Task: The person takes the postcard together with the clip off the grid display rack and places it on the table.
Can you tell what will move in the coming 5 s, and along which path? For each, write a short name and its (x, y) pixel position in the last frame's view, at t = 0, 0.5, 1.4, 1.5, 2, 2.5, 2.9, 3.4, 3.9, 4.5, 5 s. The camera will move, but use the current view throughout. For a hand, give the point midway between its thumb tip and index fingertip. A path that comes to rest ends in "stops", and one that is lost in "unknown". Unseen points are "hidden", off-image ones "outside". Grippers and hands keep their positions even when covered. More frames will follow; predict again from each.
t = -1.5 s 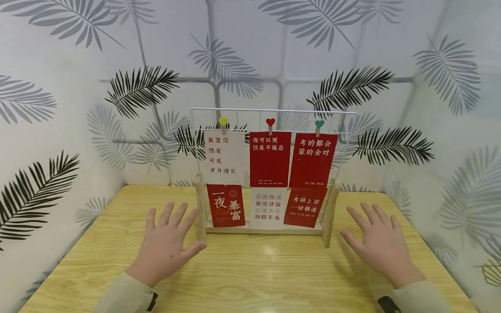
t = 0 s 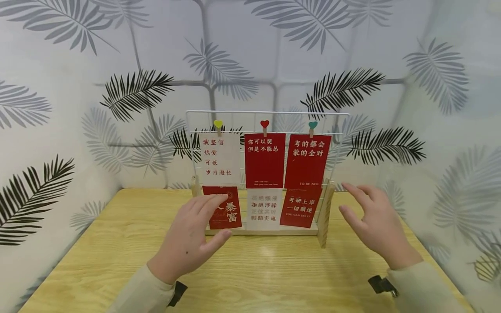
left hand: (234, 208) (239, 199) (261, 187) (263, 186) (273, 182) (278, 176) (282, 173) (286, 171) stops
right hand: (335, 192) (331, 185) (329, 164) (327, 162) (321, 149) (318, 139) (315, 131) (312, 127) (308, 124) stops

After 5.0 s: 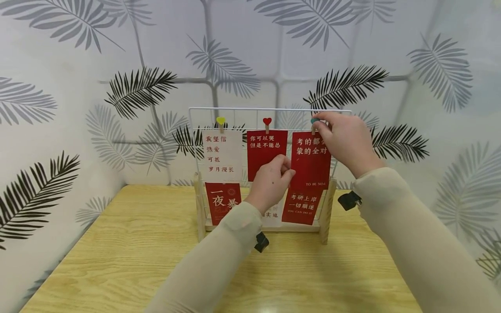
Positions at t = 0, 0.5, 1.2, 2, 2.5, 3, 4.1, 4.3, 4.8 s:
red postcard reading 考的都会 蒙的全对: (311, 160) (310, 160) (310, 161) (310, 166) (309, 173) (307, 176) (304, 196) (303, 200) (301, 209)
teal heart clip: (315, 125) (315, 126) (319, 128) (326, 131) (331, 139) (333, 149) (341, 169) (342, 173) (343, 183)
left hand: (292, 169) (291, 168) (289, 168) (290, 173) (288, 179) (287, 183) (284, 200) (285, 203) (283, 212)
right hand: (310, 123) (311, 124) (317, 129) (323, 130) (328, 138) (330, 148) (335, 168) (336, 171) (338, 180)

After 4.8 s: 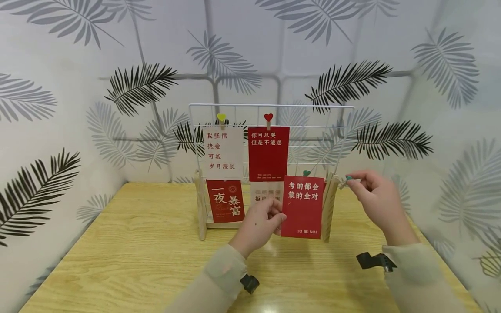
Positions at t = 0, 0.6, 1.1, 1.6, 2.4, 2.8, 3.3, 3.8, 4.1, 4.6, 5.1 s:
red postcard reading 考的都会 蒙的全对: (303, 207) (304, 219) (305, 226) (304, 230) (305, 242) (304, 246) (305, 252) (306, 253) (306, 256) (305, 254) (309, 256)
teal heart clip: (345, 181) (348, 195) (347, 196) (345, 203) (343, 212) (341, 217) (340, 225) (338, 229) stops
left hand: (284, 209) (285, 221) (287, 227) (286, 230) (288, 238) (288, 242) (290, 247) (289, 248) (290, 248) (289, 247) (290, 252)
right hand: (340, 178) (342, 189) (342, 192) (341, 197) (338, 204) (335, 210) (333, 216) (332, 220) stops

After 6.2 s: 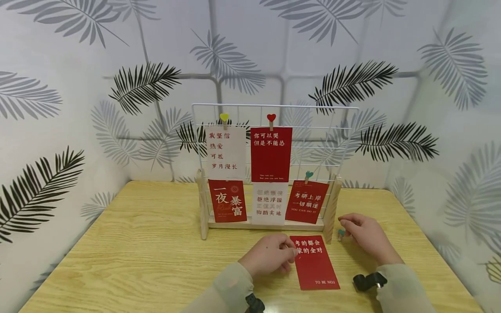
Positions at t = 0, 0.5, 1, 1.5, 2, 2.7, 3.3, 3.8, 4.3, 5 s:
left hand: (295, 245) (295, 243) (295, 239) (293, 233) (291, 227) (279, 213) (266, 193) (252, 177) (252, 170) (255, 163)
right hand: (334, 214) (332, 206) (330, 203) (325, 202) (316, 203) (301, 187) (290, 173) (285, 147) (278, 127) (269, 123)

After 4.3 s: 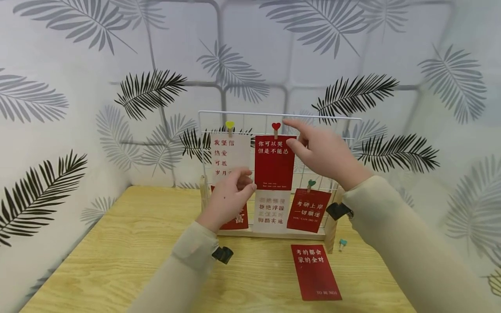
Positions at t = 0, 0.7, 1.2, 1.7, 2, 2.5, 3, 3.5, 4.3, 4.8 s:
red postcard reading 你可以哭 但是不能怂: (275, 163) (275, 163) (274, 165) (274, 165) (272, 166) (271, 166) (272, 168) (270, 171) (267, 190) (264, 199)
red heart clip: (276, 130) (276, 130) (277, 129) (277, 130) (275, 131) (275, 133) (276, 131) (280, 138) (300, 155) (311, 166)
left hand: (255, 177) (258, 170) (258, 167) (257, 167) (256, 168) (256, 169) (256, 171) (254, 174) (251, 193) (250, 200)
right hand: (283, 134) (273, 130) (275, 130) (275, 128) (273, 128) (274, 130) (276, 129) (280, 135) (300, 151) (309, 161)

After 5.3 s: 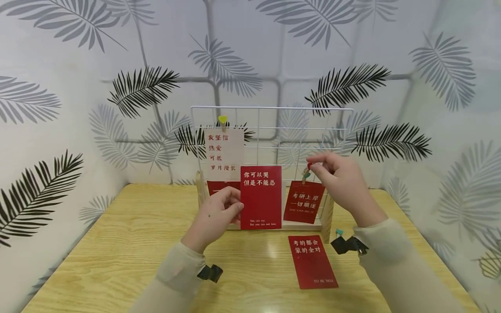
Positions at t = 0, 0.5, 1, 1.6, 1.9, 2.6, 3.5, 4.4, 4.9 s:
red postcard reading 你可以哭 但是不能怂: (261, 197) (262, 207) (259, 218) (264, 237) (263, 239) (262, 246) (262, 253) (265, 258) (267, 260)
red heart clip: (308, 169) (315, 177) (322, 189) (333, 201) (337, 205) (343, 217) (345, 229) (345, 235) (345, 236)
left hand: (246, 199) (247, 208) (245, 217) (250, 234) (249, 236) (249, 241) (249, 247) stops
right hand: (305, 163) (313, 171) (318, 182) (328, 195) (333, 198) (338, 209) (338, 221) (340, 226) (339, 225)

